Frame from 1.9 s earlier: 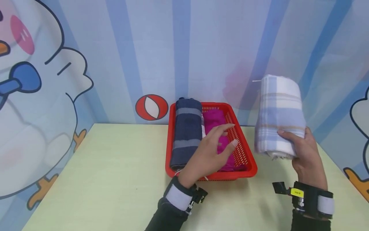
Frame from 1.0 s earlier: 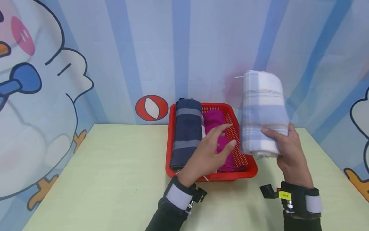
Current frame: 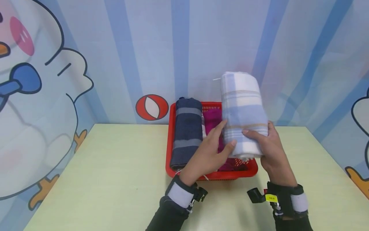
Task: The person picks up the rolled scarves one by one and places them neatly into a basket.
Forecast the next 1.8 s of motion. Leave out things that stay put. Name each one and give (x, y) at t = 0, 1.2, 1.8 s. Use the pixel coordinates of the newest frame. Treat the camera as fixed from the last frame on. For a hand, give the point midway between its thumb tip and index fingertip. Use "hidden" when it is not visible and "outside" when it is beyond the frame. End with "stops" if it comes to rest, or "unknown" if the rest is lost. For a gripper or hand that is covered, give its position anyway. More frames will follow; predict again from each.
right hand: (244, 123) (240, 123) (237, 124)

